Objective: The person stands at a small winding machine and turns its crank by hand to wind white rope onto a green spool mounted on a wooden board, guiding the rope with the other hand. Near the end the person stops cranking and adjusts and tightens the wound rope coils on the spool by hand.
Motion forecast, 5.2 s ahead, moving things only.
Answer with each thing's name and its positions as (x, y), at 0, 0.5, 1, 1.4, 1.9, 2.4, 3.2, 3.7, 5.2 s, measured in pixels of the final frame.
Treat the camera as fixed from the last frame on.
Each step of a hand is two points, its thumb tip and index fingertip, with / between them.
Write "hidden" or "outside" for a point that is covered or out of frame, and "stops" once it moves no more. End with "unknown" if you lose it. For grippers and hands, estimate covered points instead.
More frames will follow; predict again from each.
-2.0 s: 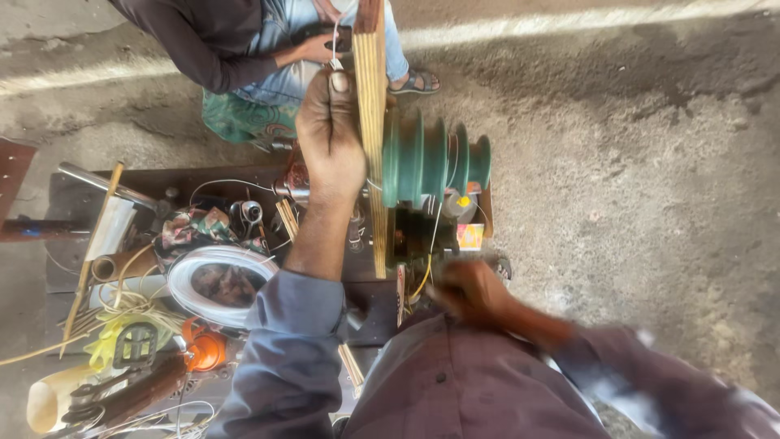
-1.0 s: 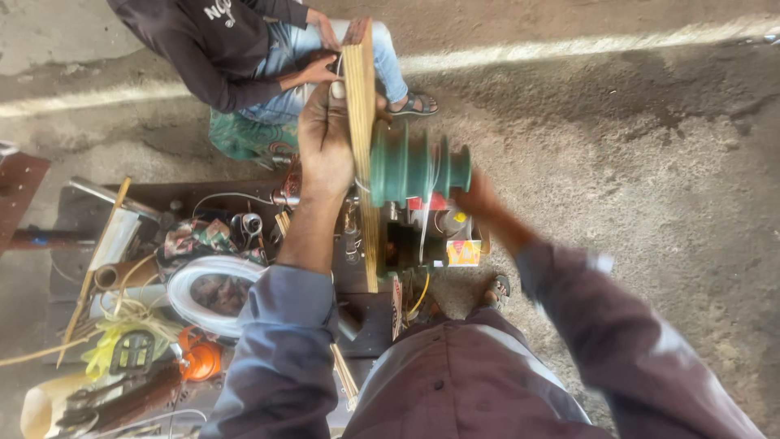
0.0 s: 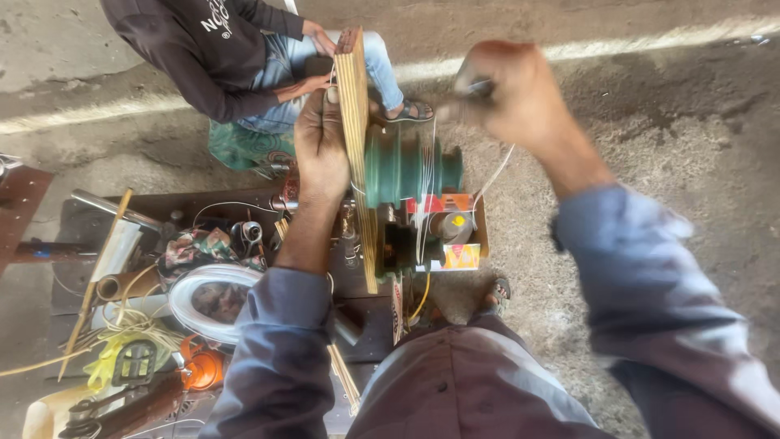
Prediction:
right hand: (452, 130)/(463, 135) (453, 142)/(468, 141) (459, 214)/(464, 208) (439, 305)/(439, 301) (438, 306)/(439, 295) (434, 289)/(442, 287) (455, 119)/(472, 123) (460, 137)/(476, 136) (469, 236)/(469, 235)

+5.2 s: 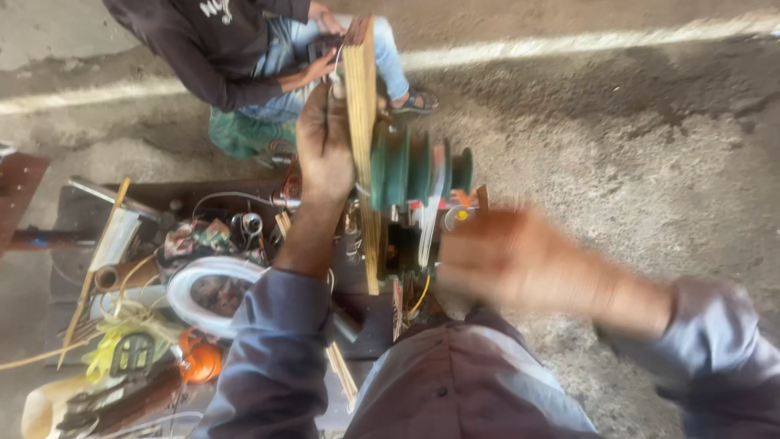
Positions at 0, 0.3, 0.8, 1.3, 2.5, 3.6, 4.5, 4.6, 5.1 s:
right hand: (469, 246)/(469, 245) (440, 237)/(437, 228) (436, 180)/(439, 179) (445, 152)/(451, 142) (427, 291)/(431, 294) (434, 279)/(436, 277) (445, 141)/(448, 139) (440, 215)/(432, 196) (438, 178)/(440, 188)

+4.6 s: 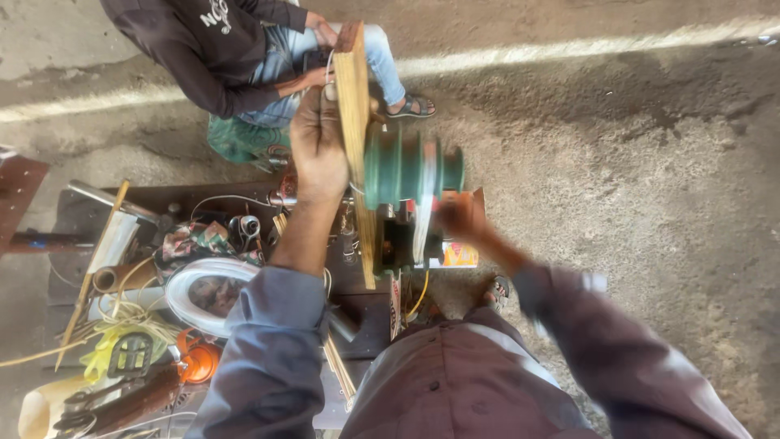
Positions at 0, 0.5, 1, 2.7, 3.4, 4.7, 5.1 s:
right hand: (438, 214)/(430, 195) (436, 177)/(437, 187) (440, 152)/(443, 160) (428, 262)/(439, 262) (455, 283)/(449, 283) (441, 128)/(449, 139) (460, 191)/(462, 196)

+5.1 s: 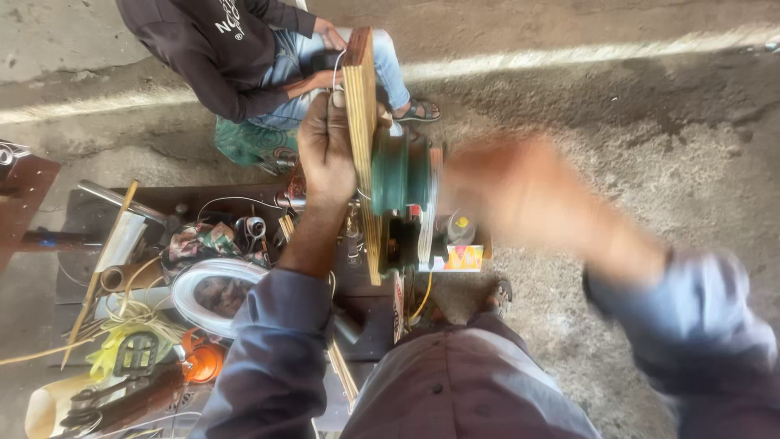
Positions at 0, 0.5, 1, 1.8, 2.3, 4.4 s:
white rope: (429, 207) (432, 205) (433, 205) (430, 200) (432, 200) (453, 201)
left hand: (335, 97)/(364, 107) (338, 96)/(367, 102) (339, 98)/(367, 107) (337, 92)/(365, 102) (337, 95)/(367, 106) (353, 88)/(370, 99)
right hand: (462, 196)/(463, 201) (457, 242)/(460, 242) (449, 281)/(450, 287) (446, 155)/(453, 162) (453, 127)/(452, 134) (430, 318)/(438, 317)

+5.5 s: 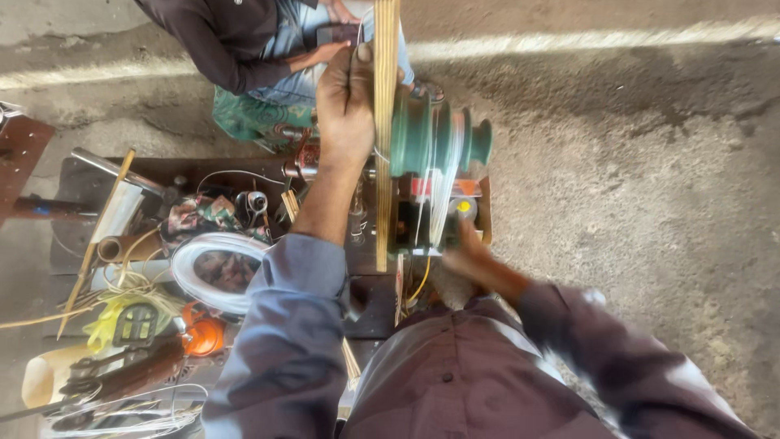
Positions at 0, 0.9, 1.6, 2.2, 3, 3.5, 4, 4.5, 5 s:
right hand: (430, 226)/(437, 227) (459, 105)/(467, 102) (446, 126)/(448, 131) (446, 153)/(455, 154) (432, 279)/(436, 280) (423, 279)/(430, 277) (433, 219)/(430, 209) (439, 156)/(442, 153) (449, 99)/(450, 101)

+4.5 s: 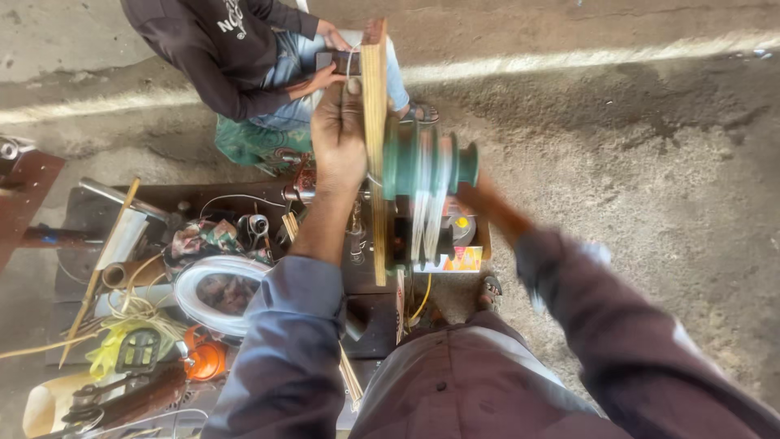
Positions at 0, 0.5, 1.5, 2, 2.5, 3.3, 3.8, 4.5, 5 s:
right hand: (432, 177)/(435, 175) (439, 124)/(441, 125) (471, 224)/(464, 235) (433, 335)/(439, 327) (418, 285)/(427, 289) (456, 227)/(468, 226) (445, 289)/(437, 291) (446, 223)/(457, 227) (451, 258)/(452, 268)

